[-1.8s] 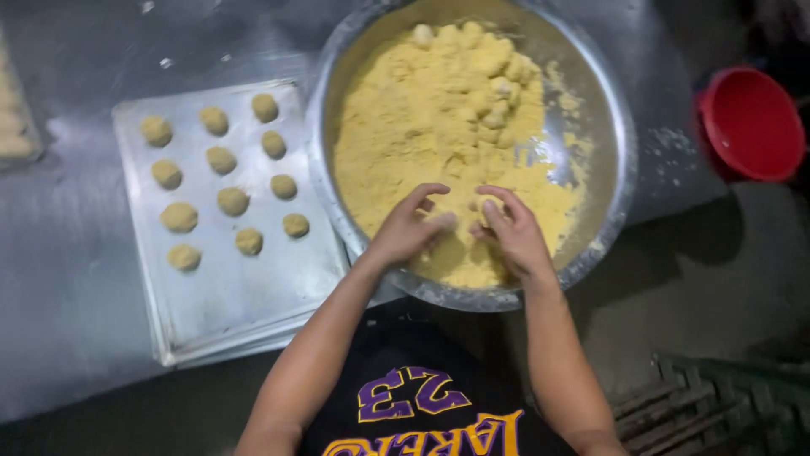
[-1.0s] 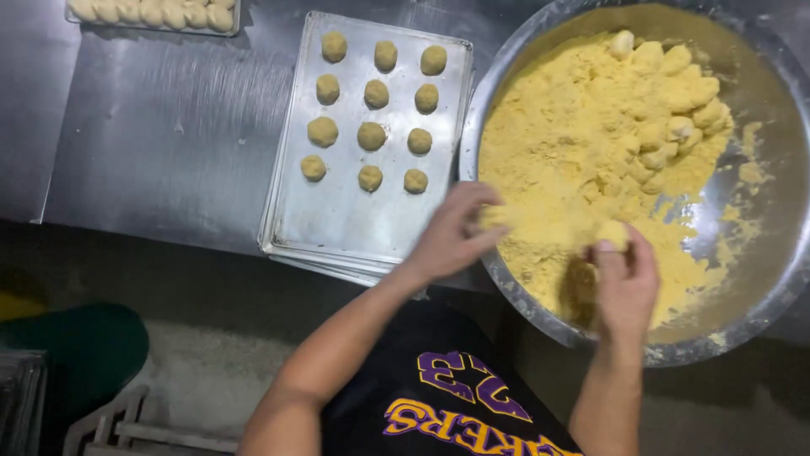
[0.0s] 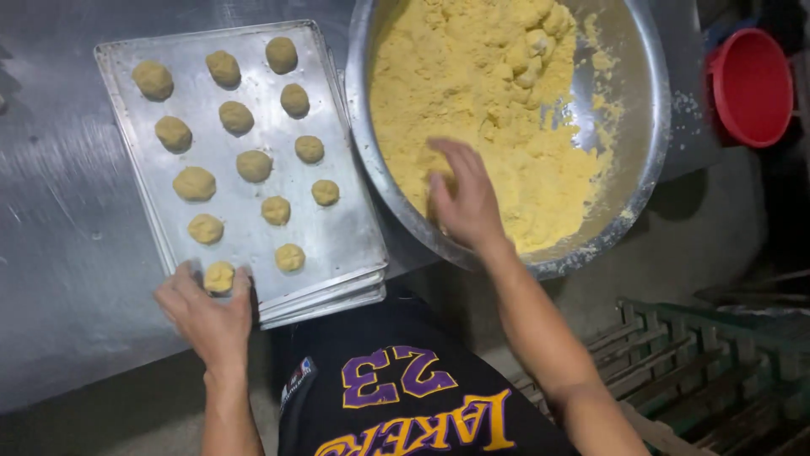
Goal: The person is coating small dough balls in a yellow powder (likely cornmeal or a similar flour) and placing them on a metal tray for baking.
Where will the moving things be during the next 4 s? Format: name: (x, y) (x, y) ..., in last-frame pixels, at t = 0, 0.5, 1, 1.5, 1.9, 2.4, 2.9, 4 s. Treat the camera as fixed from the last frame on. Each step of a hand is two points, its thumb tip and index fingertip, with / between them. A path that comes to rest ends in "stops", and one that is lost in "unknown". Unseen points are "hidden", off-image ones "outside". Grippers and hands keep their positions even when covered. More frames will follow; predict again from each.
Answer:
yellow coated dough ball: (290, 257) (291, 256) (301, 262) (301, 262) (301, 262) (277, 263) (283, 258) (268, 257)
yellow coated dough ball: hidden (427, 175) (486, 164) (529, 173) (606, 147) (352, 258) (338, 234) (333, 236)
left hand: (245, 271)/(193, 261) (306, 239)/(275, 212) (411, 221)/(394, 181) (490, 147)/(490, 150) (525, 142)/(487, 112) (288, 278)/(261, 249) (291, 277)/(270, 253) (177, 332)/(158, 308)
right hand: (424, 179)/(423, 146) (444, 200)/(442, 176) (478, 196)/(481, 166) (538, 195)/(549, 148) (600, 152)/(618, 140) (357, 266)/(352, 237) (317, 251)/(325, 224) (277, 104)/(278, 82)

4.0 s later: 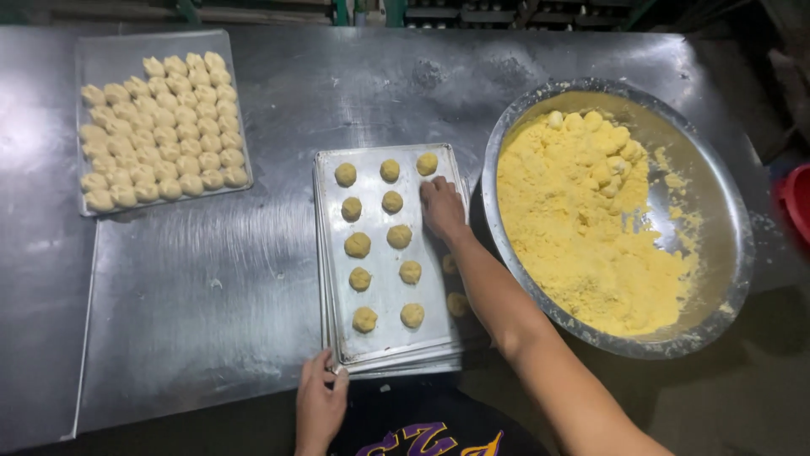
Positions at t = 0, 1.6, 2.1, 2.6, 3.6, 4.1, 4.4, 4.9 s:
metal baking tray: (397, 253) hidden outside outside outside outside outside outside
yellow coated dough ball: (364, 319) hidden hidden outside outside outside outside outside
yellow coated dough ball: (413, 314) hidden hidden outside outside outside outside outside
yellow coated dough ball: (457, 304) hidden hidden outside outside outside outside outside

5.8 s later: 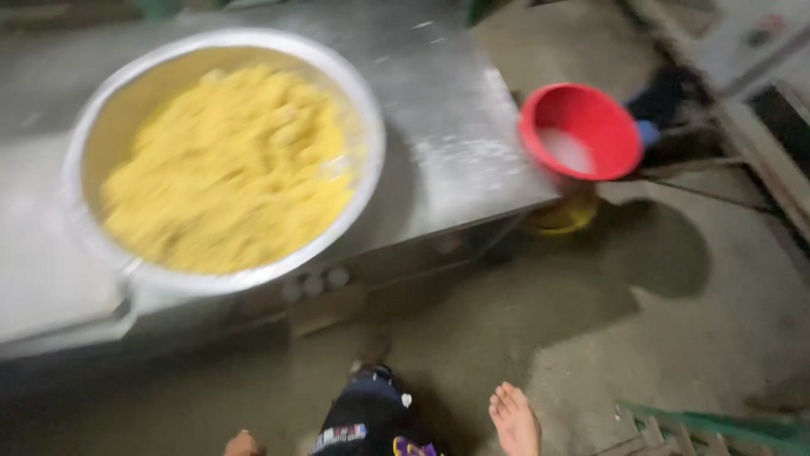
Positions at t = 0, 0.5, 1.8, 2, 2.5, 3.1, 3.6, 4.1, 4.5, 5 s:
yellow coated dough ball: hidden hidden hidden hidden hidden (169, 170) (181, 181) (194, 173) (188, 161) outside
yellow coated dough ball: hidden hidden hidden hidden hidden hidden (190, 176) (236, 175) (261, 159) (194, 150)
left hand: outside (180, 453)/(171, 447) (132, 205)/(148, 173) (174, 221)/(197, 181) (177, 230)/(199, 198) (152, 160)/(168, 155) (175, 180)/(172, 162) (185, 176)/(184, 150) (177, 165)/(172, 130) outside
right hand: (519, 395)/(506, 389) (346, 250)/(345, 244) (215, 189)/(236, 184) (202, 236)/(230, 198) (207, 238)/(211, 212) (195, 234)/(202, 209) (176, 170)/(182, 157) (217, 178)/(236, 162) (250, 162)/(255, 147) (175, 147)/(192, 136)

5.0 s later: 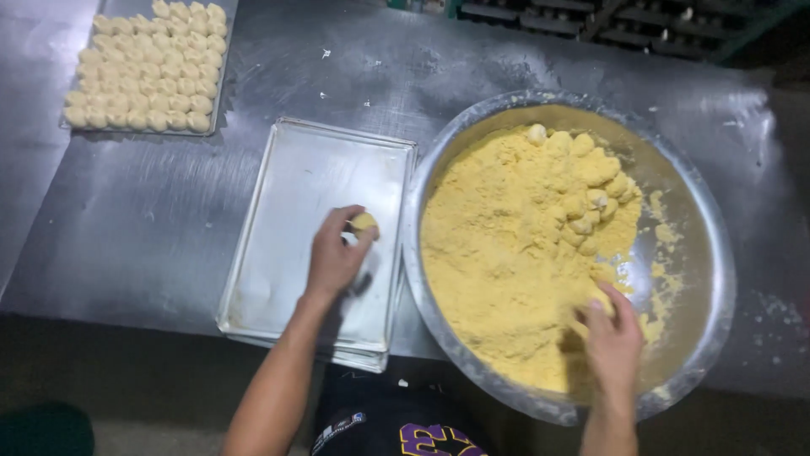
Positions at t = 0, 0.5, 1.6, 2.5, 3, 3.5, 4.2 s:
yellow coated dough ball: (363, 223) (308, 176) (299, 163) stops
yellow coated dough ball: (597, 301) (357, 161) (343, 169) stops
yellow coated dough ball: hidden hidden (639, 268) (712, 347) (667, 282) (617, 268) (387, 159)
yellow coated dough ball: hidden hidden hidden hidden (608, 245) (484, 242) (292, 188)
left hand: (374, 231)/(363, 211) (310, 176)/(302, 160) (258, 230)/(252, 213) (604, 257)/(608, 253) (605, 243)/(611, 229) (494, 249)/(498, 230) (305, 208)/(294, 180)
right hand: (592, 303)/(601, 285) (347, 159)/(360, 146) (629, 260)/(640, 250) (717, 345)/(711, 329) (665, 282)/(694, 273) (620, 269)/(641, 266) (376, 163)/(392, 148)

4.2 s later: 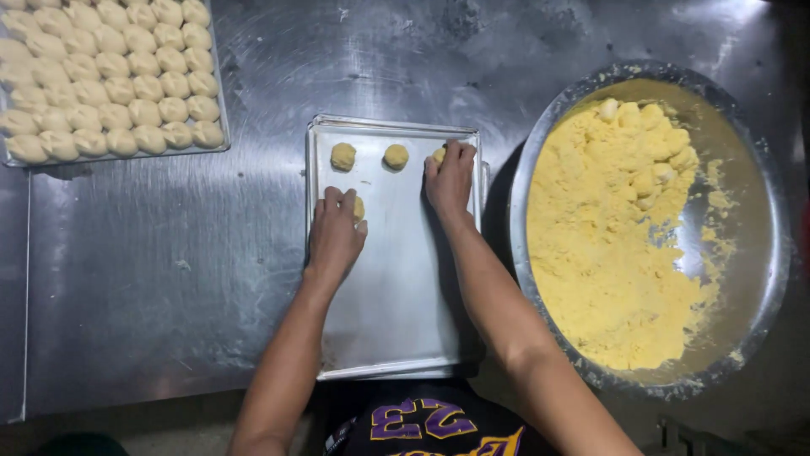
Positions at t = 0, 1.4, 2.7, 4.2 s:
yellow coated dough ball: hidden hidden (554, 279) (580, 290)
yellow coated dough ball: hidden hidden (589, 316) (633, 307)
left hand: (365, 225)/(349, 193) (612, 286)/(621, 257) (595, 306)/(593, 281) (622, 310)/(615, 295)
right hand: (429, 162)/(447, 146) (639, 250)/(650, 230) (619, 346)/(606, 304) (667, 331)/(665, 301)

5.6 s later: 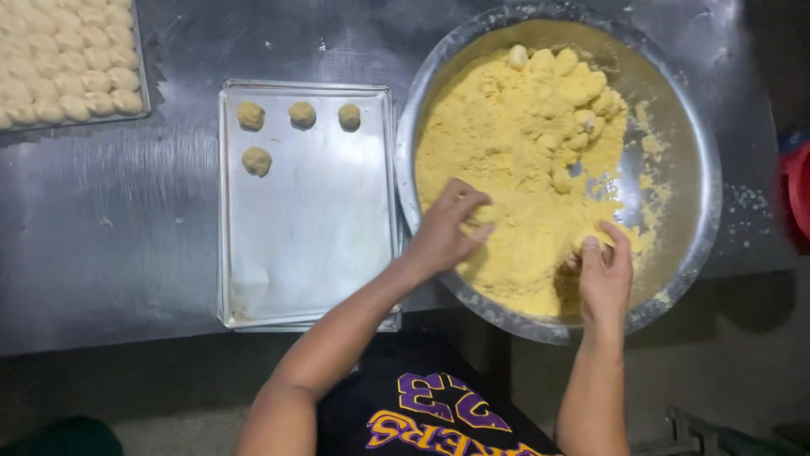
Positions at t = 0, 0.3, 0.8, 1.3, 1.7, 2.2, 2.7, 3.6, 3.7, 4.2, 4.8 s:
yellow coated dough ball: (478, 218) (310, 170) (302, 153) (297, 160) stops
yellow coated dough ball: (592, 244) (375, 207) (345, 148) (345, 153) stops
yellow coated dough ball: hidden hidden hidden hidden hidden hidden hidden (568, 230) (561, 230) (541, 229) (273, 220)
yellow coated dough ball: hidden hidden hidden hidden hidden hidden (578, 278) (623, 254) (585, 243) (569, 231) (346, 231)
left hand: (492, 228)/(488, 206) (312, 167)/(301, 152) (299, 156)/(277, 127) (257, 161)/(238, 137) (223, 169)/(201, 153) (426, 200)/(432, 168) (531, 172)/(544, 164) (569, 238)/(576, 219) (564, 232)/(565, 217) (549, 248)/(551, 211) (281, 223)/(269, 201)
right hand: (590, 242)/(607, 227) (356, 212)/(366, 184) (324, 145)/(336, 128) (333, 120)/(339, 98) (396, 90)/(415, 55) (540, 212)/(550, 185) (565, 287)/(576, 273) (604, 258)/(621, 239) (587, 248)/(606, 227) (561, 236)/(566, 218) (336, 241)/(345, 211)

